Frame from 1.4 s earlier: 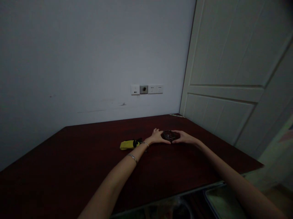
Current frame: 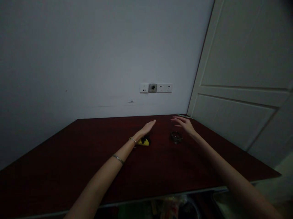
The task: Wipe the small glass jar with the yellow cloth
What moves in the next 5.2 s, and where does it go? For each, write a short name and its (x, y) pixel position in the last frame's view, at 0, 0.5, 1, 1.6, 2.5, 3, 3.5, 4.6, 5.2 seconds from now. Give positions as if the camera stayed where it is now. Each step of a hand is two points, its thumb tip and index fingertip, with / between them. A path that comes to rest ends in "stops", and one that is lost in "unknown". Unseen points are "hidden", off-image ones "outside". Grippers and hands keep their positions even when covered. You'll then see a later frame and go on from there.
small glass jar: (176, 137) (176, 137) (176, 137) (176, 137) (176, 137) (177, 136) (177, 136) (119, 130) (107, 140)
left hand: (155, 122)/(156, 122) (124, 125)/(126, 129) (121, 128)/(125, 131) (124, 130)/(126, 132) (156, 137)/(154, 124) unknown
right hand: (175, 119)/(172, 117) (143, 130)/(142, 129) (147, 133)/(144, 133) (146, 133)/(144, 133) (185, 135)/(188, 120) (182, 144)/(184, 128) (180, 143)/(181, 128) (120, 137)/(126, 119) (107, 148)/(113, 129)

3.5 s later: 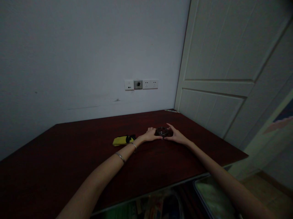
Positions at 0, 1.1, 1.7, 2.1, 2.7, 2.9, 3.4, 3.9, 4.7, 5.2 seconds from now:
small glass jar: (163, 132) (102, 132) (89, 145) stops
yellow cloth with dark backing: (124, 141) (124, 141) (124, 141) (124, 141) (124, 141) (124, 141) (123, 142) (126, 141) (77, 165) (67, 168)
left hand: (163, 138)/(159, 132) (98, 140)/(100, 132) (83, 154)/(86, 145) (86, 153)/(89, 144) (87, 154)/(90, 146) (86, 151)/(89, 138) (121, 150)/(121, 141) (123, 143)/(122, 143) (59, 166)/(56, 167) (106, 140)/(106, 133)
right hand: (165, 138)/(166, 123) (102, 140)/(108, 121) (89, 153)/(96, 132) (92, 152)/(98, 131) (92, 153)/(98, 132) (95, 150)/(97, 132) (135, 135)/(133, 132) (132, 143)/(131, 132) (102, 163)/(99, 147) (127, 139)/(123, 133)

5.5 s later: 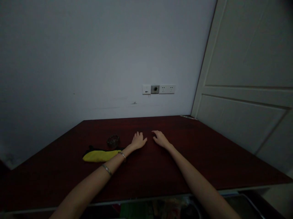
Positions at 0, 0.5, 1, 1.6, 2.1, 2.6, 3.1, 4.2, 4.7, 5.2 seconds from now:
small glass jar: (114, 142) (114, 142) (114, 142) (114, 142) (114, 142) (114, 142) (114, 142) (114, 140) (114, 140) (136, 137)
yellow cloth with dark backing: (103, 155) (103, 155) (103, 155) (103, 157) (99, 159) (107, 150) (110, 145) (110, 146) (110, 147) (134, 142)
left hand: (146, 138)/(141, 134) (148, 138)/(143, 134) (142, 136)/(140, 131) (94, 154)/(100, 142) (89, 161)/(95, 152) (93, 155)/(97, 151) (101, 145)/(102, 140) (103, 134)/(107, 135) unknown
right hand: (154, 137)/(151, 131) (151, 138)/(150, 135) (144, 140)/(141, 138) (119, 157)/(121, 151) (119, 159)/(121, 157) (129, 148)/(126, 145) (129, 140)/(126, 136) (121, 129)/(118, 134) (120, 130)/(116, 134) (143, 127)/(138, 128)

